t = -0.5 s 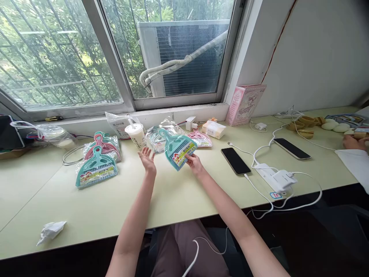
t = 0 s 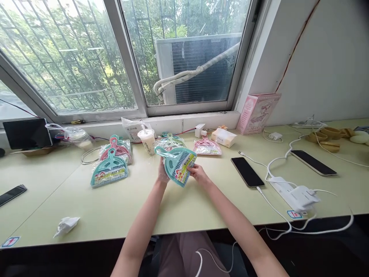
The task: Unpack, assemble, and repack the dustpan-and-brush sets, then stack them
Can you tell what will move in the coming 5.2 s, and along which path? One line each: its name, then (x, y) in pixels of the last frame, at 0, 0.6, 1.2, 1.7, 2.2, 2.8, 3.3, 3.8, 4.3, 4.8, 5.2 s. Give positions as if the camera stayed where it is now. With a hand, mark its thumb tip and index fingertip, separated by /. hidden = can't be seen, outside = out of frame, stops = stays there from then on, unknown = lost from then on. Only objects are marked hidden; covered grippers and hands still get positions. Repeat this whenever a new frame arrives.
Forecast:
teal dustpan-and-brush set: (178, 165) (174, 168) (181, 158) (189, 154) (194, 155) (195, 152) (188, 154) stops
clear plastic bag: (169, 158) (165, 165) (177, 155) (189, 155) (194, 157) (195, 154) (188, 156) stops
left hand: (164, 154)/(177, 151) (166, 156)/(179, 156) (175, 157)/(184, 156) (189, 163)/(178, 151) (191, 166)/(181, 153) (194, 170)/(190, 158) (180, 158)/(183, 157) (188, 164)/(186, 159) stops
right hand: (185, 167)/(186, 165) (183, 170)/(182, 168) (188, 163)/(188, 161) (195, 162)/(196, 160) (206, 156)/(205, 157) (200, 159)/(203, 157) (194, 161)/(196, 158) (197, 160)/(199, 157) stops

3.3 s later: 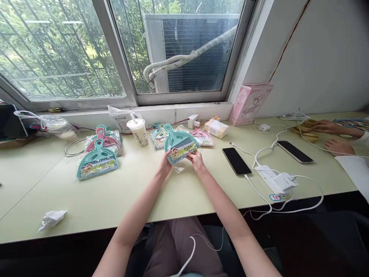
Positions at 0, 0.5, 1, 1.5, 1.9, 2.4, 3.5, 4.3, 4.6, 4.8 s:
teal dustpan-and-brush set: (180, 145) (182, 146) (182, 146) (183, 146) (182, 145) (172, 144) (176, 150) (179, 149) (183, 144) (183, 144)
clear plastic bag: (180, 147) (182, 149) (182, 149) (183, 149) (182, 148) (172, 148) (176, 151) (179, 150) (183, 146) (183, 145)
left hand: (171, 149)/(175, 148) (180, 155)/(178, 150) (181, 156)/(178, 150) (183, 156)/(180, 150) (181, 156)/(179, 151) (166, 154)/(167, 150) (172, 159)/(172, 154) (176, 157)/(173, 149) unknown
right hand: (186, 152)/(188, 149) (189, 151)/(191, 148) (189, 152)/(190, 149) (189, 152)/(192, 149) (189, 151)/(190, 150) (192, 149)/(190, 140) (190, 149)/(189, 152) (192, 150)/(192, 150) (195, 149)/(195, 148) (195, 149)/(195, 148)

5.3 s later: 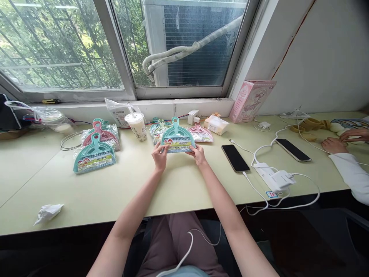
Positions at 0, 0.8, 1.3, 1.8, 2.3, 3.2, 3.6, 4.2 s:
teal dustpan-and-brush set: (177, 138) (176, 137) (177, 139) (138, 165) (87, 161) (95, 158) stops
clear plastic bag: (177, 140) (176, 139) (177, 141) (138, 167) (87, 163) (95, 159) stops
pink dustpan: (201, 134) (201, 134) (201, 134) (201, 134) (201, 134) (201, 134) (198, 135) (191, 140)
pink brush with white bristles: (201, 132) (201, 132) (201, 132) (201, 132) (201, 132) (201, 132) (198, 133) (191, 138)
colorful paper label card: (202, 138) (202, 138) (202, 138) (202, 138) (202, 138) (202, 138) (200, 138) (194, 145)
clear plastic bag: (202, 135) (202, 135) (202, 135) (202, 135) (202, 135) (202, 135) (199, 136) (192, 141)
left hand: (168, 145)/(169, 144) (171, 144)/(168, 142) (172, 149)/(168, 146) (126, 172)/(126, 170) (78, 170)/(75, 172) (101, 153)/(92, 145) (144, 159)/(147, 153) (162, 148)/(165, 148)
right hand: (189, 145)/(189, 144) (190, 143)/(188, 142) (184, 148)/(185, 147) (159, 168)/(156, 175) (164, 165)/(163, 175) (188, 147)/(185, 140) (194, 144)/(189, 140) (189, 147)/(184, 141)

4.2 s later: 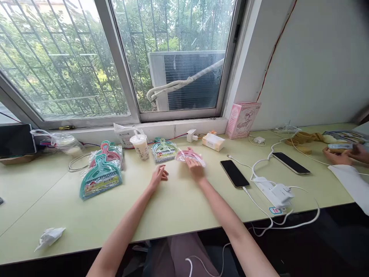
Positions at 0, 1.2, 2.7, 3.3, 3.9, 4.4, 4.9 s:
pink dustpan: (191, 157) (173, 164) (169, 161) (172, 161) (177, 161) (179, 168) (196, 150)
pink brush with white bristles: (190, 155) (173, 161) (168, 159) (172, 159) (177, 159) (179, 166) (196, 148)
colorful paper label card: (193, 162) (173, 173) (171, 168) (174, 168) (180, 169) (184, 170) (199, 154)
clear plastic bag: (191, 158) (173, 166) (170, 165) (172, 164) (175, 164) (161, 159) (162, 158)
left hand: (164, 165)/(167, 165) (167, 164)/(169, 158) (159, 161)/(159, 158) (162, 160)/(164, 156) (164, 160)/(170, 159) (149, 163)/(154, 158) (151, 160)/(144, 158)
right hand: (190, 164)/(185, 158) (181, 172)/(180, 170) (190, 170)/(184, 168) (180, 167)/(180, 171) (184, 166)/(186, 168) (188, 167)/(188, 166) (201, 157)/(205, 159)

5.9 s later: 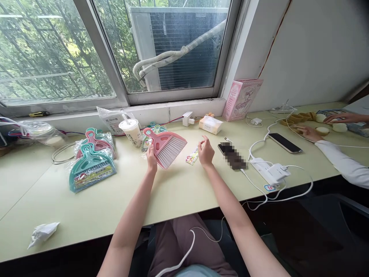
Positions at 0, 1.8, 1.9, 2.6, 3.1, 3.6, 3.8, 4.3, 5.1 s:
pink dustpan: (168, 148) (158, 159) (158, 159) (158, 160) (145, 146) (179, 165) (182, 164) (182, 163) (182, 161)
pink brush with white bristles: (167, 147) (198, 158) (198, 159) (196, 158) (189, 153) (183, 155) stops
left hand: (153, 144)/(157, 142) (149, 148)/(149, 155) unknown
right hand: (200, 144)/(201, 138) (199, 150)/(202, 152) (199, 151)/(202, 153) (202, 151)/(202, 151) (196, 145)/(194, 143) (191, 147)/(190, 146) (189, 147)/(190, 146) (185, 150)/(183, 148) (189, 145)/(185, 146)

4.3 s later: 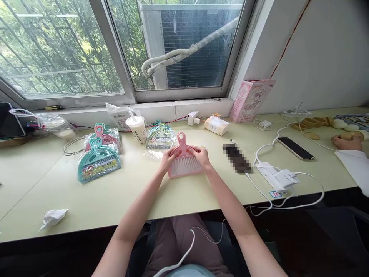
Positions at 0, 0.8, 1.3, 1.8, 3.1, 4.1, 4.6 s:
pink dustpan: (184, 162) (185, 160) (172, 145) (173, 146) (180, 148) (183, 148) (184, 148)
pink brush with white bristles: (184, 157) (185, 155) (172, 143) (172, 145) (179, 145) (181, 146) (182, 146)
colorful paper label card: hidden hidden (196, 158) (190, 159) (187, 152) stops
left hand: (180, 151)/(182, 147) (178, 149)/(179, 146) (167, 148)/(166, 144) (168, 149)/(168, 144) (181, 156)/(176, 145) (182, 157)/(178, 144) (183, 158)/(178, 146)
right hand: (188, 149)/(186, 147) (193, 144)/(189, 145) (200, 155)/(202, 148) (194, 155)/(194, 150) (191, 148)/(198, 140) (186, 150)/(193, 144) (189, 148)/(193, 145)

